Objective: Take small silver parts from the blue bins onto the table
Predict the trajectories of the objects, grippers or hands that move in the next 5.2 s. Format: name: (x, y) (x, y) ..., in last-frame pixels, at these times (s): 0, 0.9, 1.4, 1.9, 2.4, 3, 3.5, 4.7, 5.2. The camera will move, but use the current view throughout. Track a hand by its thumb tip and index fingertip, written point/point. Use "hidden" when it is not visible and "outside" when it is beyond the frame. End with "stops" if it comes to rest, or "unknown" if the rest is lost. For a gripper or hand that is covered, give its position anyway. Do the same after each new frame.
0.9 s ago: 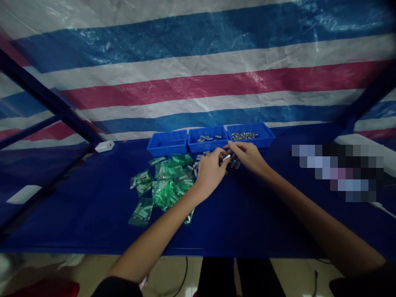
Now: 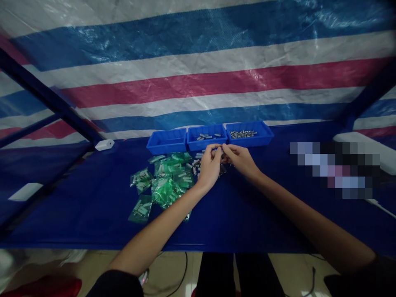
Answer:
small silver cylinder: (221, 147) (229, 146) (227, 138) hidden hidden hidden hidden hidden hidden
small silver cylinder: hidden hidden hidden (218, 150) (221, 143) (222, 140) (224, 144) hidden hidden
left hand: (221, 148)/(223, 148) (233, 168)/(231, 163) (233, 171)/(227, 169) (225, 150)/(224, 145) (219, 140)/(220, 151) (220, 140)/(221, 150) (227, 152)/(222, 157) (226, 159)/(223, 153) (220, 147)/(218, 150)
right hand: (221, 145)/(220, 153) (227, 146)/(229, 147) (229, 141)/(224, 138) (223, 143)/(215, 147) (221, 144)/(218, 144) (223, 141)/(219, 142) (224, 142)/(224, 148) (227, 163)/(220, 157) (222, 153)/(216, 136)

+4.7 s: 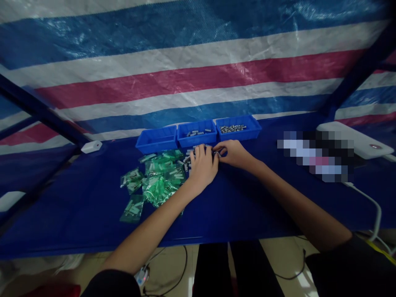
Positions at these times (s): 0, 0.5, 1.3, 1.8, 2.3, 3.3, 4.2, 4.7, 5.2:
small silver cylinder: (216, 151) (211, 145) (211, 143) (216, 138) (217, 144) hidden hidden hidden hidden
small silver cylinder: hidden hidden hidden hidden hidden (209, 144) (216, 143) (216, 136) (215, 141)
left hand: (215, 155)/(213, 149) (209, 142)/(207, 146) (209, 138)/(211, 154) (223, 162)/(217, 157) (223, 165)/(223, 161) (209, 141)/(211, 140) (206, 139)/(208, 142) (197, 136)/(199, 138) (199, 138)/(202, 139)
right hand: (217, 158)/(210, 153) (210, 148)/(204, 132) (211, 140)/(208, 137) (216, 138)/(217, 139) (219, 142)/(216, 144) (209, 143)/(205, 141) (215, 136)/(216, 141) (218, 132)/(217, 135) (215, 141)/(215, 141)

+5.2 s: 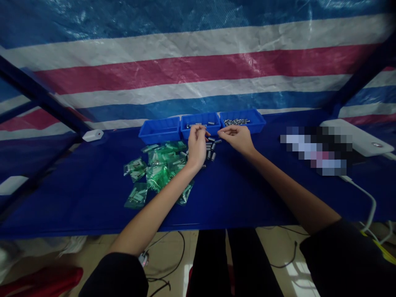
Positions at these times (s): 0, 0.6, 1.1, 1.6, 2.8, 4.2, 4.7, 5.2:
small silver cylinder: hidden (218, 142) (217, 142) (212, 137) (213, 129) (222, 138) hidden hidden
left hand: (203, 129)/(206, 130) (198, 127)/(201, 127) (205, 132)/(207, 131) (209, 131)/(206, 137) (207, 124)/(212, 138) (201, 132)/(205, 135) (214, 141)/(215, 142) (214, 145)/(212, 143)
right hand: (219, 133)/(219, 134) (218, 127)/(216, 118) (219, 146)/(219, 141) (215, 136)/(214, 135) (216, 129)/(214, 128) (221, 132)/(220, 132) (216, 146)/(209, 144) (218, 145)/(215, 144)

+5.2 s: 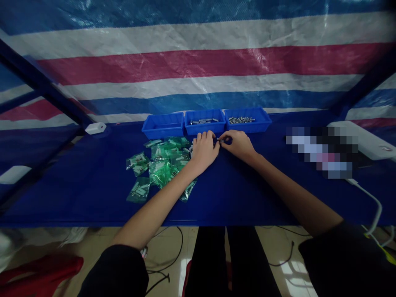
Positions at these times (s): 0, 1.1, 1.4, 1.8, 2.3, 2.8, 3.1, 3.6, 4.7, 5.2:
small silver cylinder: (218, 139) (219, 124) (218, 125) (222, 127) (221, 131) (218, 130) hidden hidden hidden hidden
left hand: (218, 142)/(216, 140) (219, 126)/(221, 136) (216, 124)/(216, 133) (224, 136)/(222, 141) (235, 156)/(235, 151) (224, 153)/(229, 147) (224, 150)/(224, 137) (217, 148)/(221, 141) (223, 152)/(229, 144) (227, 154)/(229, 144)
right hand: (222, 142)/(219, 141) (219, 126)/(217, 120) (218, 129)/(217, 125) (225, 123)/(220, 125) (221, 126)/(220, 126) (221, 131)/(216, 133) (220, 131)/(221, 143) (222, 144)/(220, 142) (224, 144)/(221, 144) (225, 143)/(221, 141)

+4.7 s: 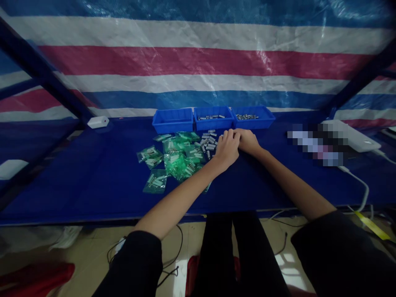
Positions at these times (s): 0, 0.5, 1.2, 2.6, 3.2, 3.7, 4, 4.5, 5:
small silver cylinder: hidden hidden hidden hidden (217, 111) (220, 122) (226, 122) hidden hidden
left hand: (232, 145)/(238, 138) (236, 147)/(238, 138) (242, 146)/(241, 138) (238, 147)/(235, 140) (214, 107)/(215, 115) (217, 124)/(216, 132) (197, 117)/(201, 122) (215, 138)/(214, 137) (216, 142)/(214, 138)
right hand: (232, 139)/(229, 139) (233, 137)/(229, 136) (242, 137)/(235, 136) (239, 143)/(234, 140) (218, 108)/(215, 109) (223, 117)/(217, 121) (229, 118)/(225, 120) (221, 140)/(222, 133) (218, 142)/(220, 139)

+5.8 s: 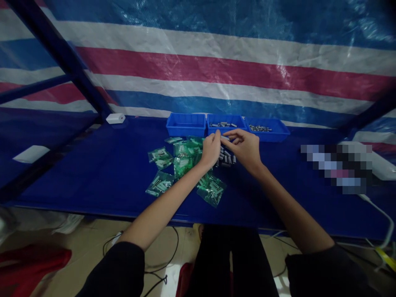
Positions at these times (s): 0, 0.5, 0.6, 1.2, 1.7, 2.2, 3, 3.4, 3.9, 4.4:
small silver cylinder: (222, 137) (235, 132) (237, 132) hidden hidden hidden hidden hidden hidden hidden
small silver cylinder: hidden hidden hidden (230, 144) (225, 137) (227, 134) hidden hidden hidden hidden
left hand: (219, 129)/(220, 144) (219, 131)/(222, 140) (221, 134)/(223, 142) (226, 139)/(227, 146) (224, 132)/(220, 142) (222, 131)/(223, 143) (220, 135)/(223, 142) (221, 138)/(223, 144) (223, 139)/(223, 146) (219, 131)/(217, 141)
right hand: (222, 139)/(224, 135) (233, 131)/(233, 132) (236, 131)/(237, 132) (230, 148)/(231, 145) (226, 141)/(226, 139) (228, 133)/(227, 133) (235, 130)/(234, 119) (224, 150)/(220, 143) (225, 145)/(220, 143) (228, 135)/(227, 128)

